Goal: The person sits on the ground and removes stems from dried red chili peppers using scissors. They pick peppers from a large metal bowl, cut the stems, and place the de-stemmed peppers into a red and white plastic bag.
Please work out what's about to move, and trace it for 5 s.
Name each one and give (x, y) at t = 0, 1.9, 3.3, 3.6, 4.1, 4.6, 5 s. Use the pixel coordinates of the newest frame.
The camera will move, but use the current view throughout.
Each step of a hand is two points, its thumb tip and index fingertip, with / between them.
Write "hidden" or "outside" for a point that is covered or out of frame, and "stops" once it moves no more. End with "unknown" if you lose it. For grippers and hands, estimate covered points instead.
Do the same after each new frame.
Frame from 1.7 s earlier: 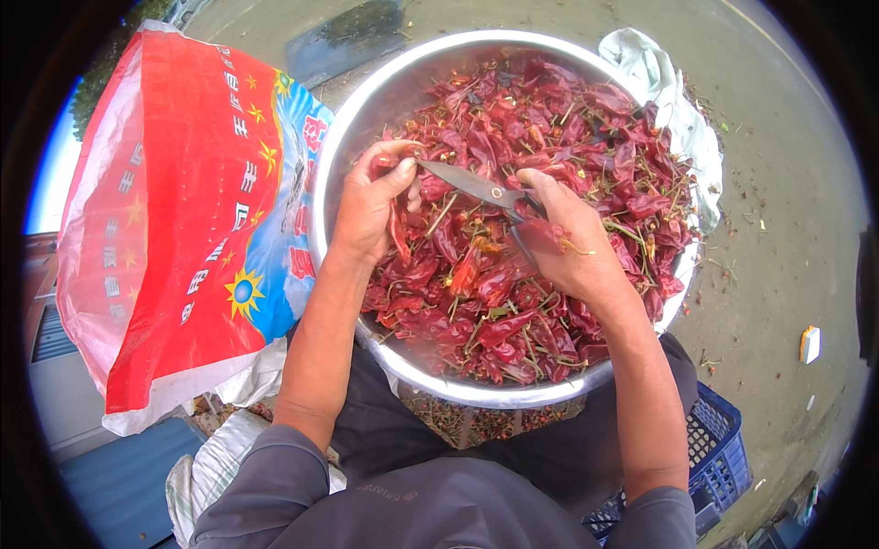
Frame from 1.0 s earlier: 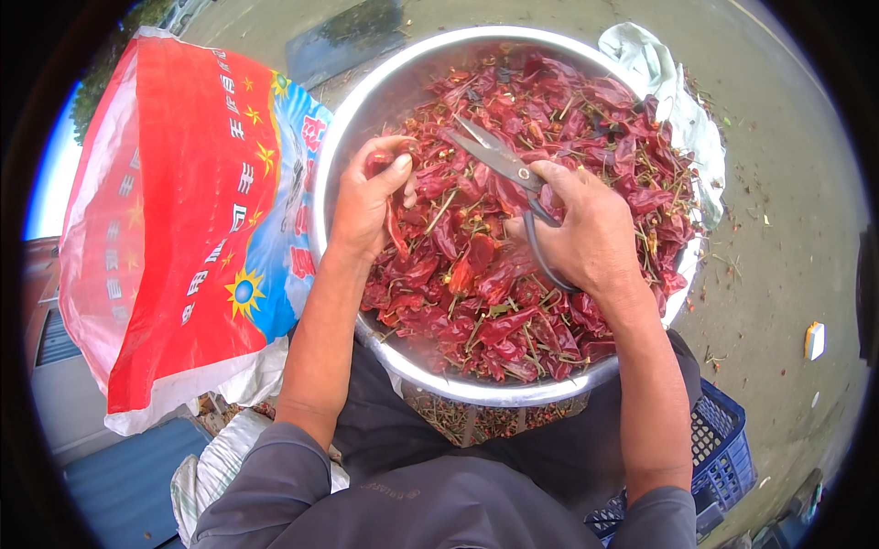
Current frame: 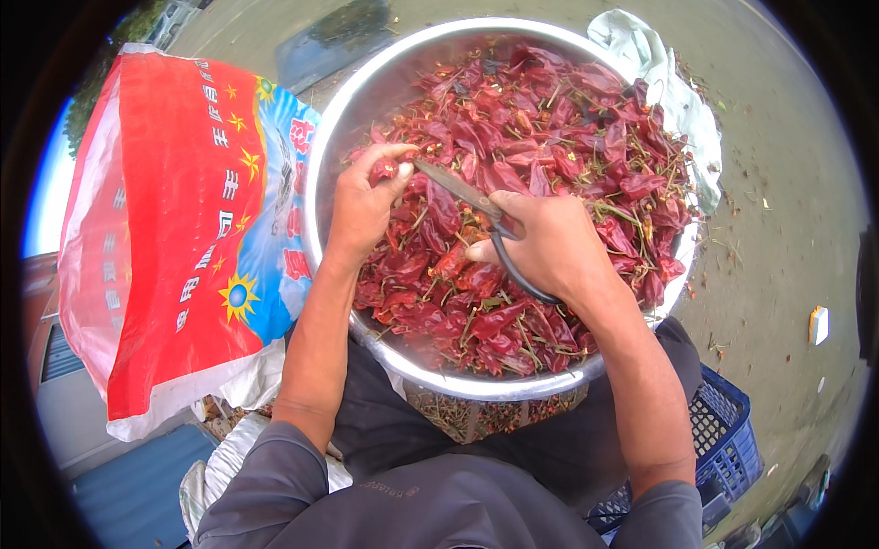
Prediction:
black-handled metal scissors: (494, 214) (592, 180) stops
handful of dried red chilies: (385, 170) (390, 176) (436, 204) (382, 121) (394, 189) (413, 275) (386, 315)
left hand: (411, 168)/(412, 150) (418, 183)/(413, 171) (470, 211)/(468, 199) (415, 125)/(407, 121) (406, 156)/(408, 143) (412, 267)/(416, 254) (418, 308)/(416, 271)
right hand: (478, 254)/(510, 223) (461, 232)/(457, 216) (503, 162)/(498, 200) (622, 116)/(616, 140) (552, 134)/(537, 147) (430, 265)/(443, 273) (431, 327)/(434, 310)

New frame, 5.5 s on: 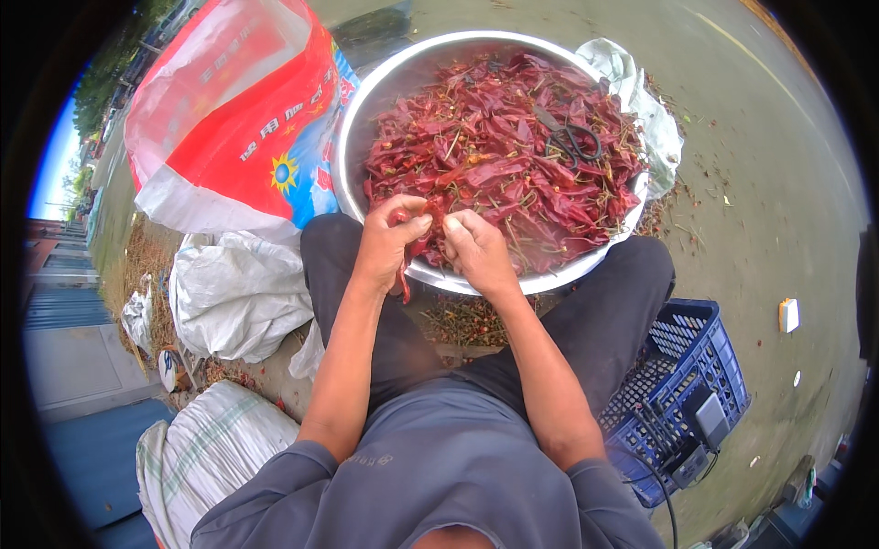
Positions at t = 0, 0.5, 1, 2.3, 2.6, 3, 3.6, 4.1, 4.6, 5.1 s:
handful of dried red chilies: (416, 224) outside hidden hidden hidden hidden hidden hidden hidden hidden
handful of dried red chilies: hidden hidden hidden (445, 253) (440, 257) (410, 154) (393, 146) (399, 160) (415, 188) (433, 223)
left hand: (426, 217)/(426, 203) (193, 9)/outside (387, 171)/(393, 167) (446, 243)/(446, 241) (439, 240)/(442, 252) (409, 132)/(413, 136) (408, 141)/(406, 134) (417, 148)/(412, 146) (437, 157)/(423, 139) (444, 233)/(448, 213)
right hand: (447, 222)/(448, 236) (469, 223)/(460, 242) (466, 221)/(459, 239) (452, 229)/(452, 251) (448, 232)/(453, 255) (522, 199)/(514, 223) (474, 213)/(463, 212) (477, 216)/(468, 220) (469, 216)/(462, 223) (457, 220)/(464, 240)

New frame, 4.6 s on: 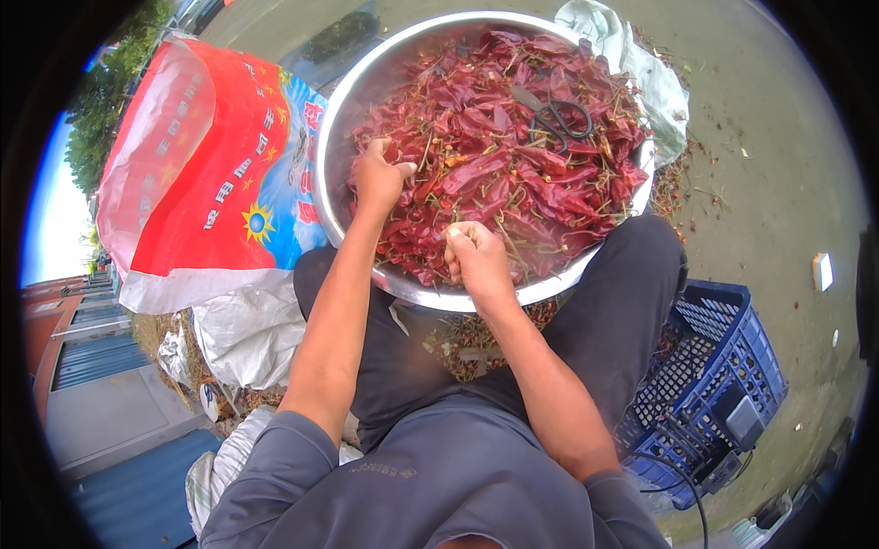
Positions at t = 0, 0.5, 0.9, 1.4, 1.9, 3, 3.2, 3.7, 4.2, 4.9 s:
handful of dried red chilies: (390, 208) (412, 244) (427, 255) (437, 229) (447, 227) (435, 213) (432, 209) (419, 232) (428, 237) (417, 131)
left hand: (413, 165)/(396, 149) (426, 253)/(427, 231) (437, 261)/(440, 237) (452, 235)/(454, 223) (441, 217)/(438, 204) (452, 211)/(451, 194) (452, 208)/(451, 195) (440, 237)/(438, 220) (451, 246)/(442, 215) (438, 156)/(438, 120)
right hand: (451, 228)/(446, 237) (435, 238)/(450, 256) (438, 247)/(458, 259) (468, 214)/(464, 245) (469, 217)/(485, 240) (478, 207)/(475, 207) (461, 216)/(461, 217) (449, 223)/(461, 235) (442, 230)/(462, 245) (429, 122)/(452, 170)

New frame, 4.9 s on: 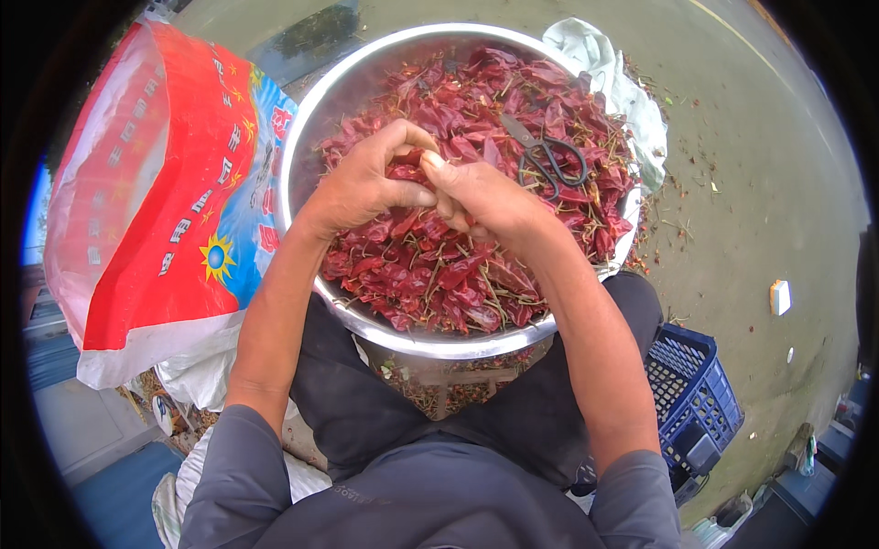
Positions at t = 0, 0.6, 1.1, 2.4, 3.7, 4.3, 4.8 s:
handful of dried red chilies: (408, 167) (411, 168) (402, 179) (404, 180) hidden (361, 158) (345, 196)
left hand: (430, 199)/(432, 155) (432, 195)/(433, 154) (423, 204)/(423, 163) (424, 202)/(421, 157) (440, 117)/(422, 115) (386, 160)/(378, 152) (374, 201)/(366, 187)
right hand: (425, 161)/(444, 217) (425, 161)/(448, 210) (418, 178)/(437, 219) (419, 168)/(433, 204) (550, 85)/(546, 87) (420, 138)/(433, 171) (426, 185)/(431, 174)

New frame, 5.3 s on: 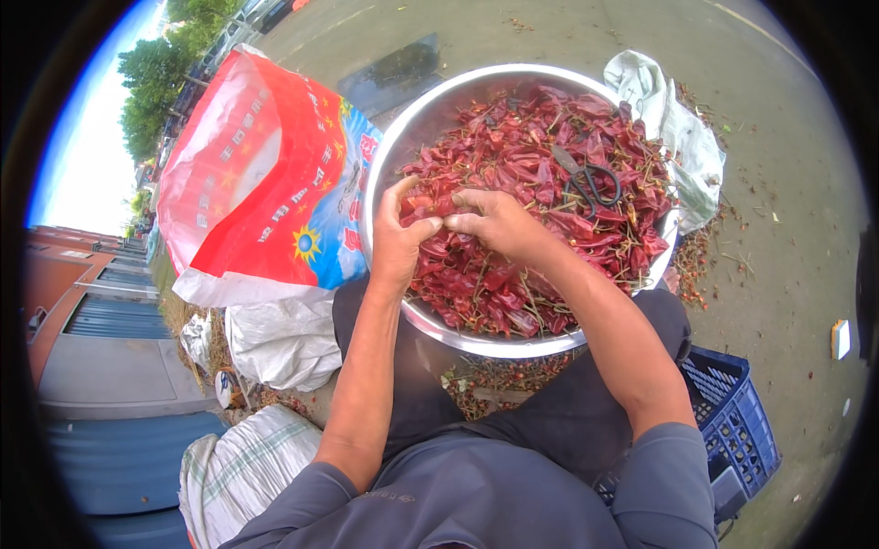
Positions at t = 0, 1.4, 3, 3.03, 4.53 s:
handful of dried red chilies: (416, 209) (434, 221) (459, 183) (467, 184) (459, 207)
left hand: (436, 219)/(423, 185) (452, 234)/(444, 215) (471, 176)/(460, 156) (482, 178)/(475, 164) (465, 198)/(469, 195)
right hand: (450, 224)/(445, 208) (454, 222)/(454, 209) (509, 140)/(501, 147) (504, 145)/(497, 154) (484, 165)/(500, 187)

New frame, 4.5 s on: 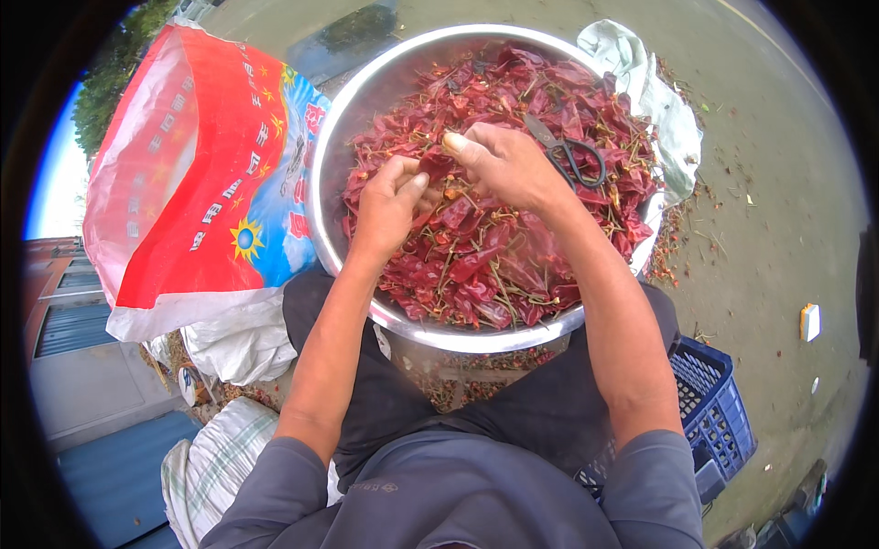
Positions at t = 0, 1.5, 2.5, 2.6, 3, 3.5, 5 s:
handful of dried red chilies: (419, 187) (448, 147) (417, 153) (406, 150) (409, 149) (397, 143) (435, 165)
left hand: (425, 176)/(430, 172) (454, 142)/(461, 152) (436, 158)/(428, 155) (430, 153)/(422, 154) (432, 153)/(438, 145) (403, 126)/(400, 125) (449, 173)/(452, 161)
right hand: (451, 140)/(468, 164) (473, 119)/(474, 151) (487, 179)/(489, 172) (468, 208)/(467, 205) (453, 169)/(459, 159) (475, 198)/(487, 177) (452, 161)/(472, 176)

